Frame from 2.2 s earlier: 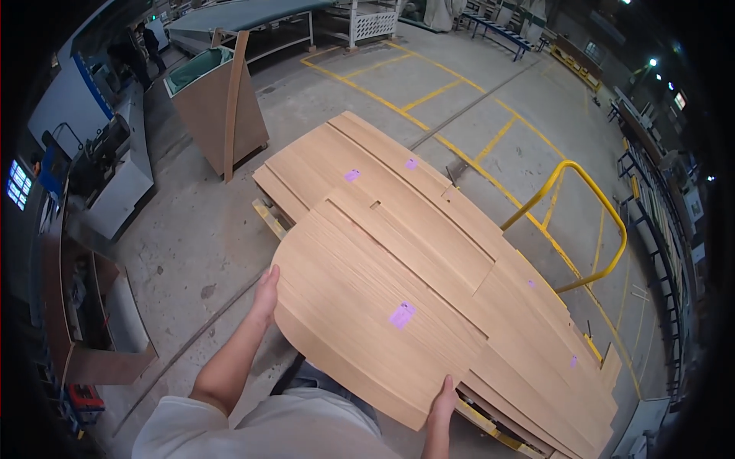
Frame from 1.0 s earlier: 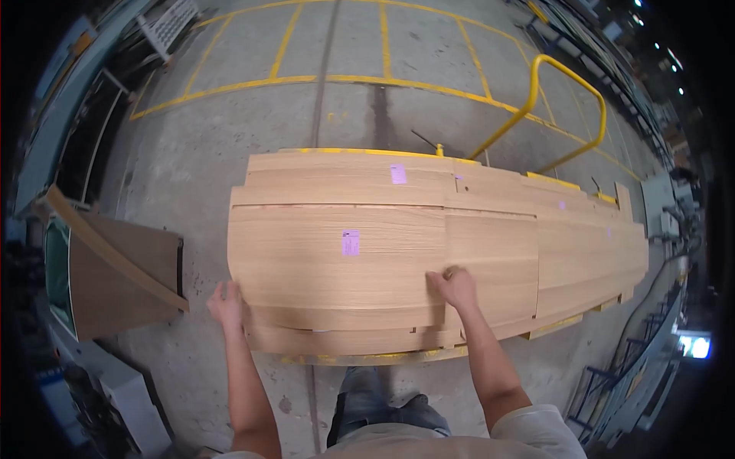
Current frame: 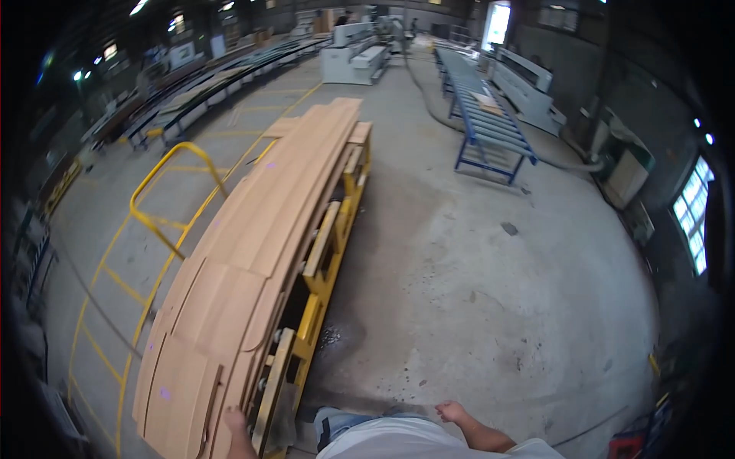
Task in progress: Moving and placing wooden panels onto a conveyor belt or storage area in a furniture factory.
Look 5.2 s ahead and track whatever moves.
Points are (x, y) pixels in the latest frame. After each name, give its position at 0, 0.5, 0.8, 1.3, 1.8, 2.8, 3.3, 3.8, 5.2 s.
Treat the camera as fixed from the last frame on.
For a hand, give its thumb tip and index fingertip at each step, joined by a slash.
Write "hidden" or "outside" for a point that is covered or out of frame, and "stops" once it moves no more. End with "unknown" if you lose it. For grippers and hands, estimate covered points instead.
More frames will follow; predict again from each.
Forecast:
left hand: (230, 414)/(222, 411) (411, 342)/(409, 341) (489, 316)/(490, 317) (608, 352)/(605, 353) (604, 358)/(601, 360) (632, 423)/(628, 423) unknown
right hand: (427, 405)/(427, 408) (509, 407)/(503, 409) (504, 437)/(495, 440) (523, 418)/(514, 419) (636, 444)/(633, 450) unknown

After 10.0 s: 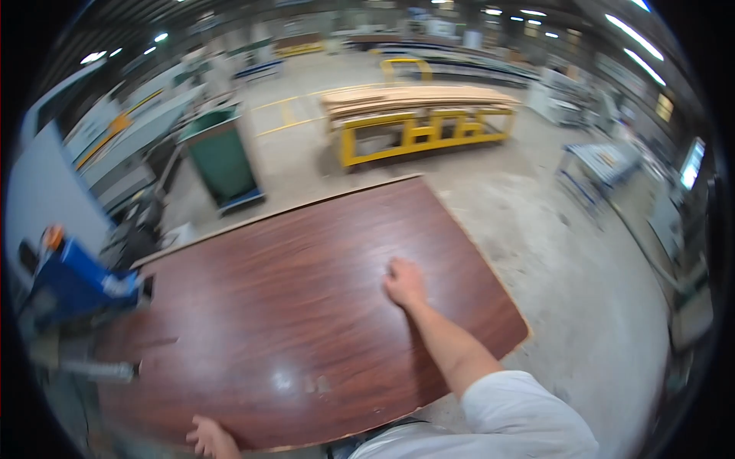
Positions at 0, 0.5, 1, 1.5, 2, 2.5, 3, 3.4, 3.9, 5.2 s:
right hand: (387, 277)/(392, 268) (398, 269)/(400, 257) stops

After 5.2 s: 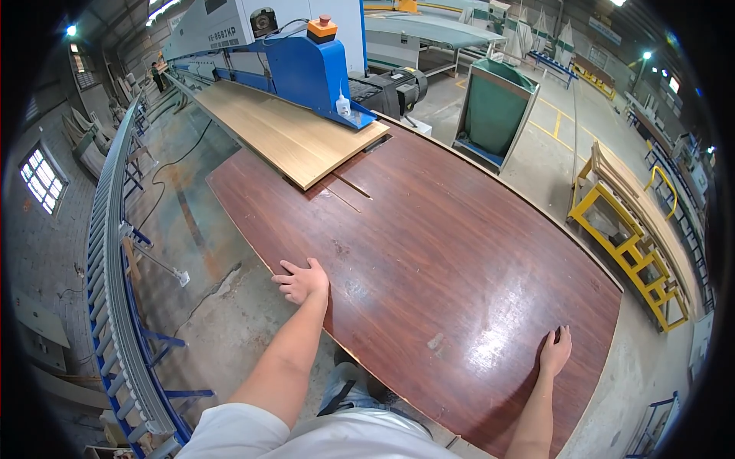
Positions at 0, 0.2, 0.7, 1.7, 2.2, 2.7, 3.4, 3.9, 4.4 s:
long light wooden panel: (287, 131) (287, 131) (287, 131) (348, 178) (356, 187) (394, 202) (397, 219) (407, 224) (460, 247)
right hand: (554, 334)/(563, 328) (554, 334)/(563, 328) (555, 333)/(564, 328) (402, 270)/(414, 262) (442, 294)/(444, 295) (471, 329)/(476, 326) (517, 363)/(516, 367) (538, 383)/(539, 386) (552, 408)/(550, 409)

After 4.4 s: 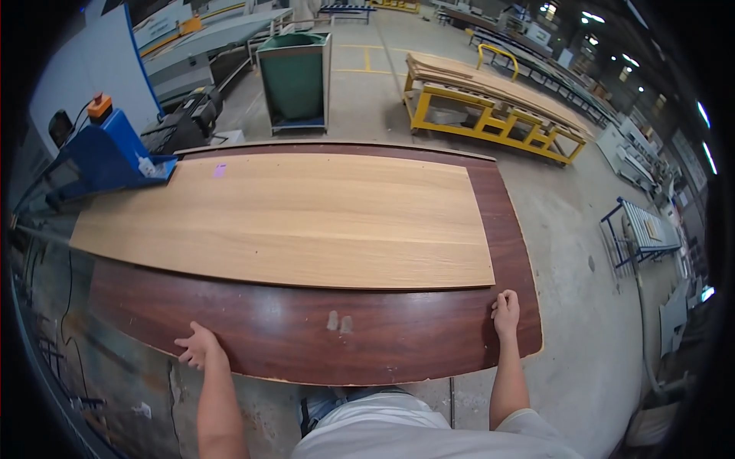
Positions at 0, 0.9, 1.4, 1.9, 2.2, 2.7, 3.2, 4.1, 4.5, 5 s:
long light wooden panel: (293, 221) (293, 221) (293, 221) (293, 221) (293, 221) (282, 222) (275, 237) (261, 278) (245, 270) (240, 289)
left hand: (191, 324)/(175, 342) (193, 326)/(176, 338) (198, 326)/(179, 337) (201, 327)/(183, 339) (199, 328)/(181, 340) (203, 329)/(186, 342) (198, 329)/(188, 342) (244, 360)/(243, 353) (242, 354)/(248, 348) (238, 378)/(253, 352)
right hand: (498, 294)/(497, 296) (482, 331)/(485, 332) (482, 328)/(484, 326) (401, 324)/(402, 321) (341, 274)/(341, 266) (316, 164)/(327, 152) (308, 176)/(317, 169) (287, 208)/(309, 210) (270, 194)/(296, 194) (235, 216)/(266, 209)

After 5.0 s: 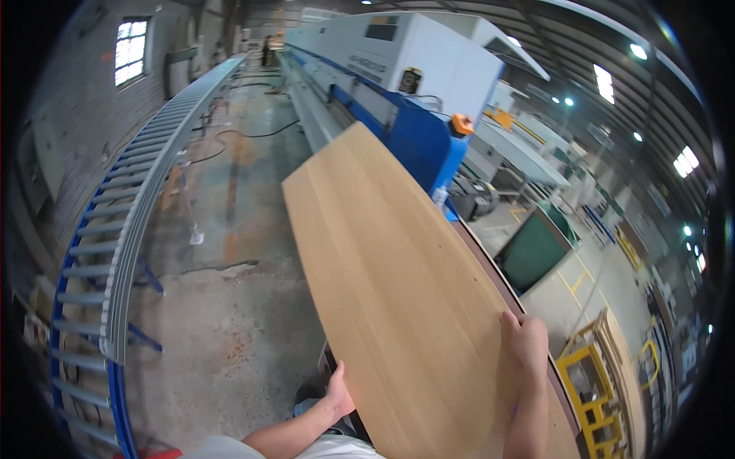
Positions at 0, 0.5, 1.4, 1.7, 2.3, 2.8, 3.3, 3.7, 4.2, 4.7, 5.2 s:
long light wooden panel: (419, 333) outside hidden hidden hidden hidden hidden hidden (652, 419) (648, 403) (641, 397)
right hand: (505, 316)/(512, 328) (551, 428)/(551, 440) unknown

